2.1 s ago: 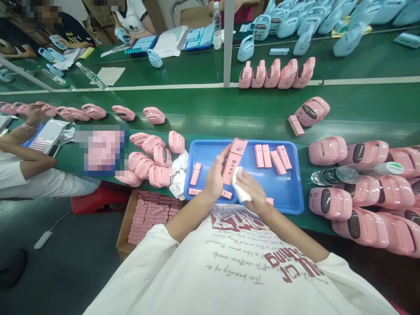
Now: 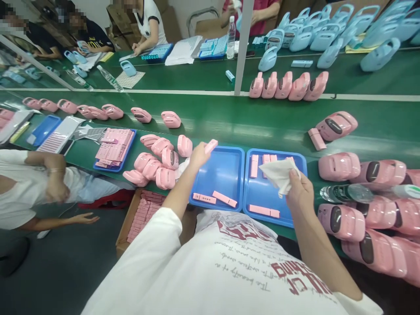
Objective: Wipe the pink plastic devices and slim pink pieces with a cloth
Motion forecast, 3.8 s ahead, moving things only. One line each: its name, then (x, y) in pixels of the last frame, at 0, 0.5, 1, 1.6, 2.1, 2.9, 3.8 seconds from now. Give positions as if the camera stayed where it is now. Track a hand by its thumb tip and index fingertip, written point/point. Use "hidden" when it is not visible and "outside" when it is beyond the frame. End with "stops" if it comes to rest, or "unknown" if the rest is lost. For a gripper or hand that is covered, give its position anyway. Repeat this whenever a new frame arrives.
white wiping cloth: (279, 173) (284, 174) (287, 179) (273, 172) (271, 169) (241, 197) (252, 212)
slim pink piece: (209, 148) hidden hidden (199, 141) (223, 143) (256, 169) (253, 180)
right hand: (291, 170)/(279, 169) (290, 169)/(285, 170) (294, 173)/(290, 176) (280, 166)/(276, 167) (279, 162)/(275, 164) (249, 211)/(235, 202) (244, 198)/(243, 191)

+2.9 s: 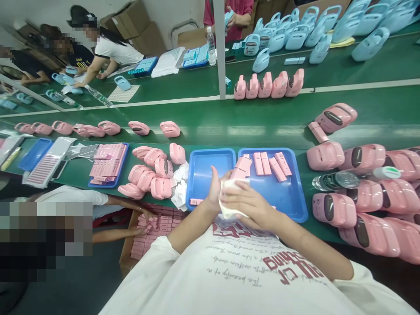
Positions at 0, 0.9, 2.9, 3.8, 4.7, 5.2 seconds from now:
white wiping cloth: (230, 199) (247, 212) hidden (267, 195) (225, 174) (225, 175)
slim pink piece: (241, 171) (242, 181) hidden hidden (261, 193) hidden
slim pink piece: (197, 202) (197, 202) (215, 184) (219, 184) (222, 199) (219, 199)
left hand: (211, 163)/(239, 175) (239, 177)/(246, 179) (213, 176)/(227, 171) (196, 165)/(230, 167) (200, 169)/(234, 165) (187, 171)/(232, 162)
right hand: (238, 212)/(225, 205) (236, 199)/(236, 192) unknown

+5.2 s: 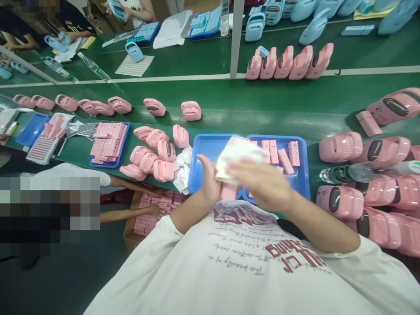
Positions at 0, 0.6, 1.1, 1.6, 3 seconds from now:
white wiping cloth: (238, 157) (274, 172) (273, 182) (277, 186) (272, 186)
slim pink piece: (230, 182) (241, 173) (244, 177) stops
left hand: (194, 151)/(245, 144) (200, 158)/(247, 145) (220, 172)/(249, 146) (220, 172)/(257, 151) (232, 173)/(252, 148)
right hand: (255, 167)/(240, 158) (277, 155)/(268, 158) (250, 166)/(262, 170) (257, 167)/(262, 173) (249, 171)/(261, 171)

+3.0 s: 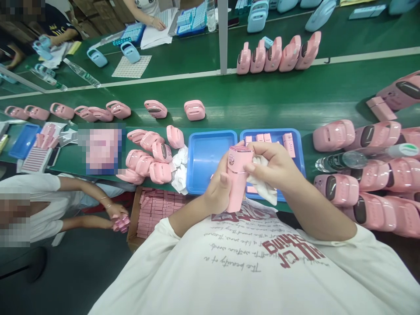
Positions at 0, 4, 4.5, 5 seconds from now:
white wiping cloth: (264, 182) hidden (243, 147) (296, 138)
slim pink piece: (238, 177) (241, 165) (238, 170) (237, 161)
left hand: (222, 173)/(243, 145) (235, 151)/(249, 145) (208, 144)/(249, 144) (213, 141)/(246, 146)

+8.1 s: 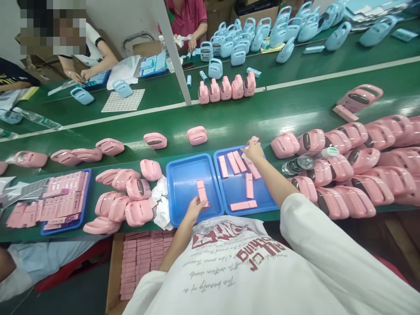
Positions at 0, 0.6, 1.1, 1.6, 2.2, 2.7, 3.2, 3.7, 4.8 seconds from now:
white wiping cloth: (249, 145) (250, 124) (281, 132) (264, 118) (195, 156) (213, 142) (214, 139) (181, 155) (183, 147)
slim pink piece: (253, 141) (245, 121) (251, 131) stops
slim pink piece: (202, 192) (191, 185) (194, 176) (182, 165) (203, 178) (189, 184) (160, 204) (149, 198) (129, 192)
pink plastic device with handle: (285, 145) (285, 145) (277, 139) (258, 125) (265, 126) stops
pink plastic device with handle: (197, 136) (197, 136) (197, 136) (197, 136) (197, 136) (197, 136) (200, 139) (166, 159) (154, 174)
pink plastic device with handle: (156, 140) (156, 140) (156, 140) (156, 140) (156, 140) (156, 140) (156, 140) (156, 140) (167, 145)
left hand: (209, 199)/(205, 198) (197, 189)/(194, 190) (199, 177)/(197, 178) (191, 174)/(190, 163) (210, 180)/(205, 168) (198, 189)/(195, 186) (166, 200)/(168, 198) (159, 195)/(153, 194) (137, 184)/(134, 186)
right hand: (243, 149)/(247, 145) (248, 119)/(255, 115) (277, 130)/(280, 132) (256, 111)/(257, 112) (199, 157)/(191, 155) (209, 137)/(209, 139) (203, 134)/(204, 131) (169, 152)/(166, 152) (173, 140)/(172, 136)

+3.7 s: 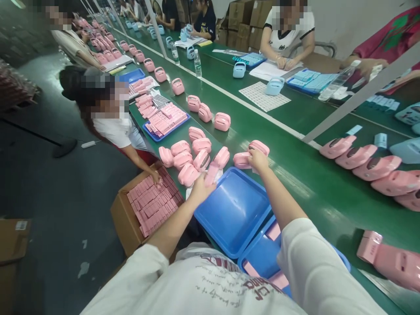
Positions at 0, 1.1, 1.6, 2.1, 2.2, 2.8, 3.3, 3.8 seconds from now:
white wiping cloth: (255, 169) (263, 165) (233, 181) (225, 184) (230, 185) (298, 273) (313, 265) (323, 223)
slim pink piece: (211, 176) (202, 156) (189, 177) (189, 198) (192, 199) (231, 174) (247, 164) (290, 234)
pink plastic device with handle: (243, 160) (222, 160) stops
pink plastic device with handle: (259, 148) (257, 153) (211, 178) (209, 175) (208, 175) (206, 172) stops
left hand: (217, 182)/(214, 176) (210, 156)/(207, 155) (194, 185)/(193, 178) (192, 201)/(196, 196) (193, 200)/(200, 198) (252, 167)/(248, 164) (246, 169)/(248, 163) (296, 232)/(285, 235)
right hand: (250, 157)/(246, 154) (263, 152)/(264, 148) (221, 173)/(217, 173) (215, 176)/(210, 166) (225, 177)/(222, 168) (309, 268)/(304, 259) (317, 270)/(320, 265) (340, 241)/(329, 220)

